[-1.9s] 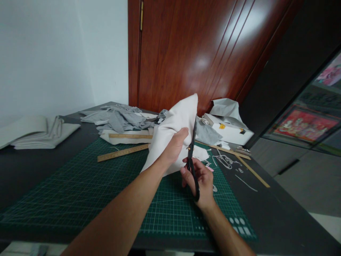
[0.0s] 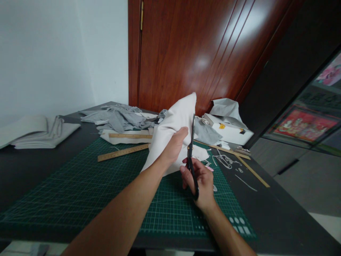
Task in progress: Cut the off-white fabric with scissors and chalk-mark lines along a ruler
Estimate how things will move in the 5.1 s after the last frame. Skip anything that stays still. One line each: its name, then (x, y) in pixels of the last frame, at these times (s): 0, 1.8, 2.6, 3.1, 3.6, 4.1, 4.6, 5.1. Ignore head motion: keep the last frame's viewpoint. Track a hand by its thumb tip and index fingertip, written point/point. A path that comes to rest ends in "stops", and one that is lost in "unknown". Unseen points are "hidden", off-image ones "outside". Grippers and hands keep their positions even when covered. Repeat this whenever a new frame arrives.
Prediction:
off-white fabric piece: (173, 126) (178, 129) stops
left hand: (191, 127)/(184, 133) (198, 131)/(192, 142) (200, 133)/(191, 144) (198, 135)/(191, 145) stops

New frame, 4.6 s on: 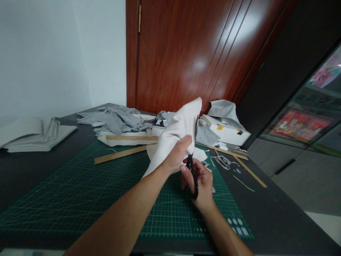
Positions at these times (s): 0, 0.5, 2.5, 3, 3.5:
off-white fabric piece: (176, 131) (176, 131) (163, 131) (161, 130) (159, 128)
left hand: (196, 136)/(190, 146) (195, 136)/(190, 147) (181, 133)/(174, 129) unknown
right hand: (178, 166)/(182, 166) (179, 166)/(182, 166) (182, 163)/(185, 161) (178, 161)/(181, 167) (184, 159)/(187, 163)

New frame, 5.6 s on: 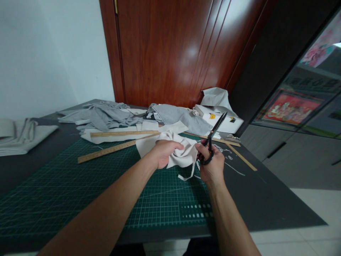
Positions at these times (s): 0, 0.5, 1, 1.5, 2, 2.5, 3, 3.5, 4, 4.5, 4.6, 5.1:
off-white fabric piece: (178, 149) (181, 151) (175, 145) (173, 143) (174, 139) (145, 118) (120, 110) (127, 111) (133, 115) (132, 112) (137, 112) (141, 116)
black tailor scissors: (210, 138) (208, 138) (207, 138) (204, 138) (203, 138) (186, 143) (162, 167) (162, 167) (162, 165) (162, 164) (165, 161) (168, 160)
right hand: (196, 143)/(201, 142) (194, 144)/(199, 142) (193, 145)/(198, 142) (191, 145)/(195, 143) (189, 144)/(195, 143) (180, 158)/(178, 152) (152, 204)/(157, 180) (151, 201)/(157, 178) (154, 201)/(157, 177) (153, 198)/(157, 176) (158, 192)/(159, 173) (162, 185)/(162, 169)

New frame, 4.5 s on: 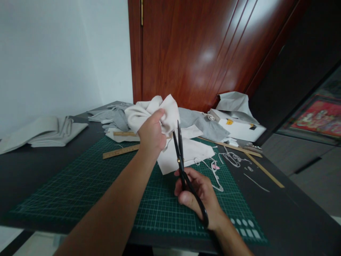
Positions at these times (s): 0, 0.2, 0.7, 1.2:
off-white fabric piece: (153, 114) (159, 114) (163, 119) (167, 120)
black tailor scissors: (181, 167) (183, 164) (187, 164) (191, 161)
left hand: (166, 109)/(161, 107) (172, 111)/(166, 108) (177, 114)/(170, 113) (184, 115)/(177, 110)
right hand: (172, 201)/(175, 179) (177, 195)/(177, 176) (181, 189)/(179, 172) (186, 186)/(182, 170)

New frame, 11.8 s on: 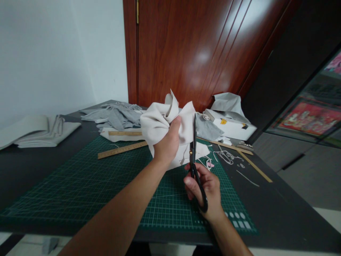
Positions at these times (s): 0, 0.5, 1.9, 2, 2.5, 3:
left hand: (183, 114)/(177, 107) (189, 114)/(183, 111) (194, 117)/(194, 118) (195, 120)/(192, 117) (193, 118)/(197, 119) (193, 120)/(190, 118)

